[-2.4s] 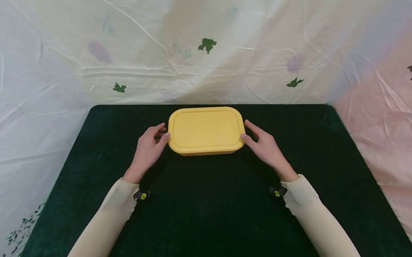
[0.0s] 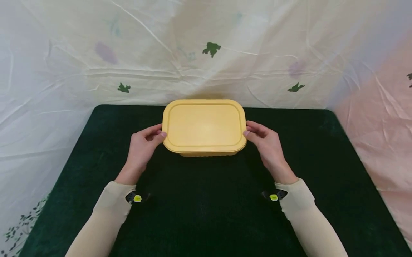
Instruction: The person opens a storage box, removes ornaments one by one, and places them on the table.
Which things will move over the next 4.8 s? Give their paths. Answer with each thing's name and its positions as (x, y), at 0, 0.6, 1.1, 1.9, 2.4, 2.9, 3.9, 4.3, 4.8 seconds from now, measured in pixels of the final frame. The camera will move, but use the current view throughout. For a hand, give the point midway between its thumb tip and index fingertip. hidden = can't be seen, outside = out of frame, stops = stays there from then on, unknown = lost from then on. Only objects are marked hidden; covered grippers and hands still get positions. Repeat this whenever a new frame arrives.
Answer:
yellow box lid: (204, 125) (190, 130) (174, 133) (148, 138) (129, 143) (122, 148) (118, 155) (121, 157) (121, 158)
left hand: (165, 127) (150, 131) (133, 136) (107, 144) (88, 151) (86, 153) (79, 159) (82, 160) (83, 162)
right hand: (246, 126) (232, 131) (217, 135) (191, 138) (173, 143) (162, 148) (156, 156) (157, 160) (157, 162)

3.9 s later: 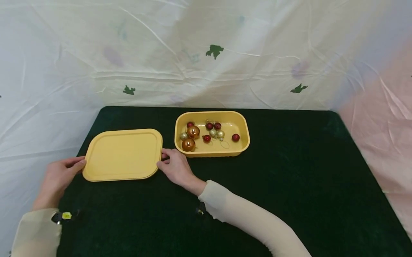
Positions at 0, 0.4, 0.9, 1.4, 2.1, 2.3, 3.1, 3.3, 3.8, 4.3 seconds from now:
left hand: (85, 159) (88, 160) (89, 162) (87, 155) (129, 141) (148, 138) (177, 138) (178, 139) stops
right hand: (160, 156) (161, 160) (160, 162) (159, 168) (186, 159) (194, 151) (189, 140) (188, 140) stops

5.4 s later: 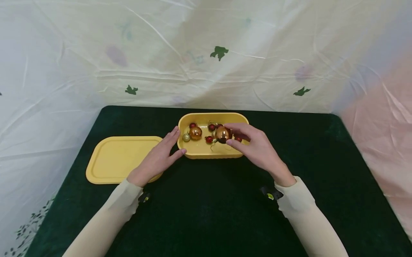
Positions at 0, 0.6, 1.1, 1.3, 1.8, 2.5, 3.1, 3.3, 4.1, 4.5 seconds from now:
large copper ball ornament: (223, 134) (259, 130) (273, 135) (274, 137) (271, 142) stops
right hand: (226, 134) (263, 129) (276, 134) (277, 136) (273, 140) (270, 142) (269, 134) (261, 134) (210, 130) (197, 129)

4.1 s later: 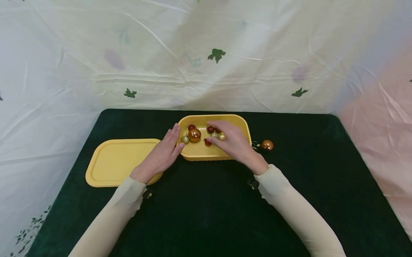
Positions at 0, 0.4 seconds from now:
right hand: (209, 131) (196, 131)

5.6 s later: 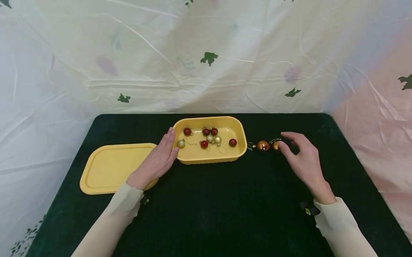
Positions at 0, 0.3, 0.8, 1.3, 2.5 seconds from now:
right hand: (280, 139) (256, 140) (223, 136) (211, 134) (207, 137)

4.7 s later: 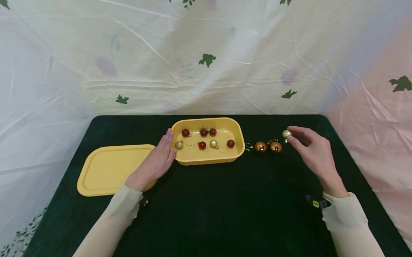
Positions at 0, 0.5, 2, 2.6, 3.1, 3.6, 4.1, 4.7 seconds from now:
small gold ball ornament: (286, 133) (290, 140) (287, 149) stops
right hand: (288, 133) (292, 138) (287, 146) (289, 141) (260, 137) (228, 138) (215, 137) (211, 141)

